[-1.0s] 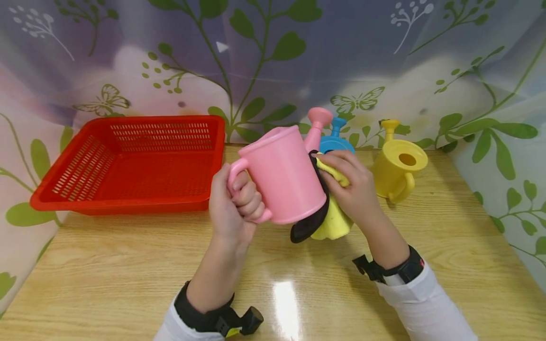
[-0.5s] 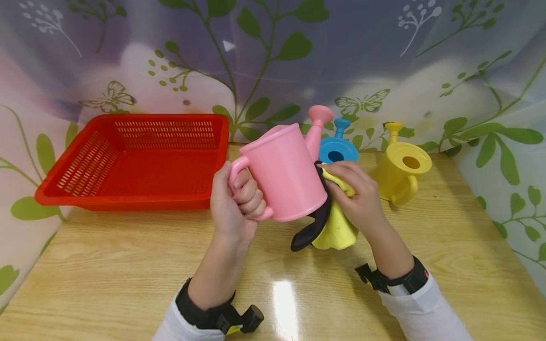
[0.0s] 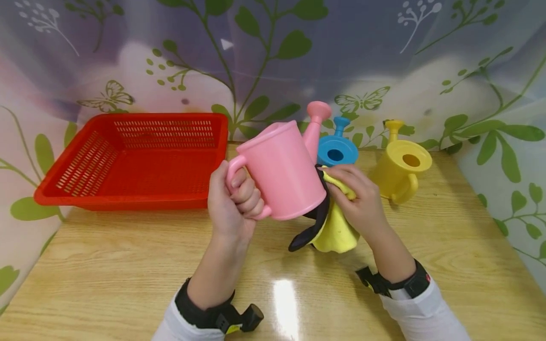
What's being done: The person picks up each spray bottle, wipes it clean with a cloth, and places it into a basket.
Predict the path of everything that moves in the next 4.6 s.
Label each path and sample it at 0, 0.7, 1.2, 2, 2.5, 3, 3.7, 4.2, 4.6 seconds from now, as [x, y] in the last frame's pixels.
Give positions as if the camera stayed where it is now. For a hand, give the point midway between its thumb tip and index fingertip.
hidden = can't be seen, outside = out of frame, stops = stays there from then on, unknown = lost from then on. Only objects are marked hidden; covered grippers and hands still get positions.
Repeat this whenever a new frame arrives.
pink watering can: [282, 171] [271, 168] [277, 170] [285, 168] [283, 175] [288, 185] [276, 186] [274, 188] [265, 185]
yellow cloth with black trim: [331, 220] [347, 217] [363, 210] [369, 207] [371, 205] [373, 205] [345, 221] [348, 235] [330, 223]
left hand: [233, 177] [229, 174] [241, 175] [266, 187] [281, 204] [290, 218] [283, 224] stops
right hand: [321, 178] [337, 181] [356, 173] [367, 169] [367, 168] [365, 167] [305, 189] [303, 198] [288, 193]

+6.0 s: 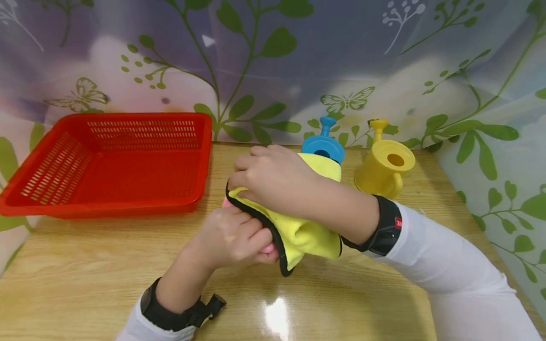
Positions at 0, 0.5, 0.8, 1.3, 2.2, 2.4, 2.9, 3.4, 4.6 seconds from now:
pink watering can: [226, 203] [237, 191] [244, 194] [253, 200] [251, 203] [248, 201] [246, 203] [250, 211] [251, 207]
yellow cloth with black trim: [295, 223] [299, 219] [309, 219] [326, 222] [317, 213] [310, 209] [297, 204] [288, 203] [298, 205]
right hand: [238, 191] [254, 196] [267, 200] [287, 201] [279, 194] [271, 190] [253, 184] [241, 179] [256, 180]

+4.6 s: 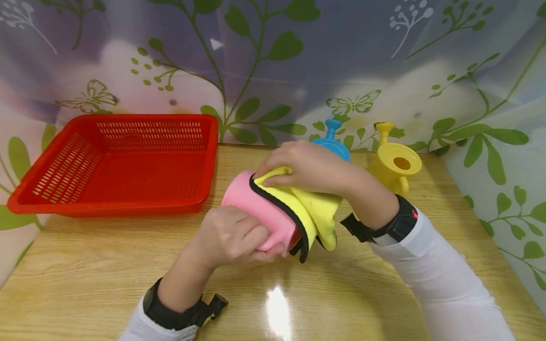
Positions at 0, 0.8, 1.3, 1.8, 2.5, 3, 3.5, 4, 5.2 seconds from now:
pink watering can: [257, 208] [257, 204] [257, 203] [259, 204] [262, 208] [265, 213] [266, 217] [269, 220] [264, 214]
yellow cloth with black trim: [303, 207] [322, 209] [335, 216] [345, 223] [335, 218] [322, 213] [312, 207] [311, 206] [321, 212]
left hand: [268, 238] [266, 236] [264, 235] [264, 236] [267, 242] [272, 245] [274, 248] [273, 251] [267, 245]
right hand: [262, 182] [284, 186] [299, 191] [311, 196] [297, 193] [281, 186] [264, 176] [261, 175] [280, 184]

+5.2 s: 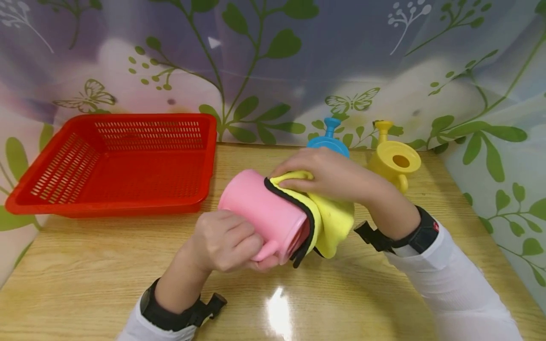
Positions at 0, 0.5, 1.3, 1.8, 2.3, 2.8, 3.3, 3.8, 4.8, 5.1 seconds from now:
pink watering can: [263, 213] [263, 211] [263, 210] [263, 208] [266, 212] [267, 215] [270, 218] [272, 220] [269, 215] [267, 213]
yellow cloth with black trim: [320, 210] [329, 216] [344, 226] [344, 224] [335, 218] [328, 213] [322, 207] [321, 205] [326, 211] [328, 214]
left hand: [266, 244] [263, 243] [260, 242] [260, 244] [264, 247] [267, 249] [271, 252] [274, 256] [267, 248] [265, 246]
right hand: [278, 183] [293, 190] [314, 199] [312, 196] [297, 189] [283, 181] [272, 175] [268, 173] [278, 177] [283, 179]

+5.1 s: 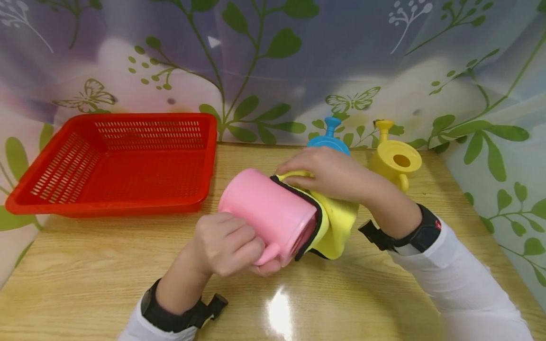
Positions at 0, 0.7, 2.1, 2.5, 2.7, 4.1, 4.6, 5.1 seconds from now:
pink watering can: [267, 213] [265, 210] [268, 212] [271, 216] [275, 219] [280, 224] [276, 220] [269, 215]
yellow cloth with black trim: [328, 214] [338, 219] [347, 228] [340, 225] [339, 225] [332, 219] stops
left hand: [266, 246] [261, 244] [262, 249] [266, 256] [269, 259] [277, 267] [271, 261] [263, 255]
right hand: [283, 179] [299, 188] [311, 197] [303, 194] [296, 190] [277, 178] [282, 183] [288, 187]

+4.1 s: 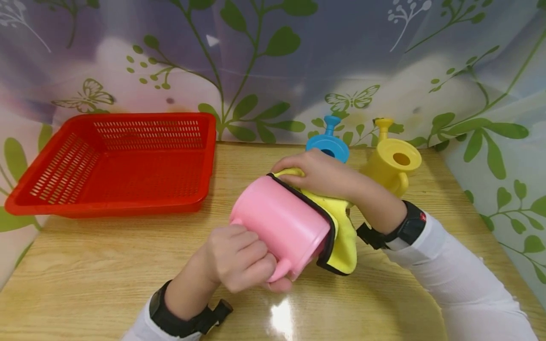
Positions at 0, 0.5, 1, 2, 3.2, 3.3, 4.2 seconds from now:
pink watering can: [280, 224] [275, 220] [269, 214] [261, 210] [248, 199] [245, 196] [160, 158]
yellow cloth with black trim: [332, 218] [334, 219] [335, 219] [341, 217] [351, 215] [352, 215] [370, 214]
left hand: [277, 266] [271, 260] [263, 254] [255, 249] [242, 229] [239, 226] [123, 184]
right hand: [276, 178] [282, 182] [288, 186] [304, 192] [329, 184] [331, 183] [360, 181]

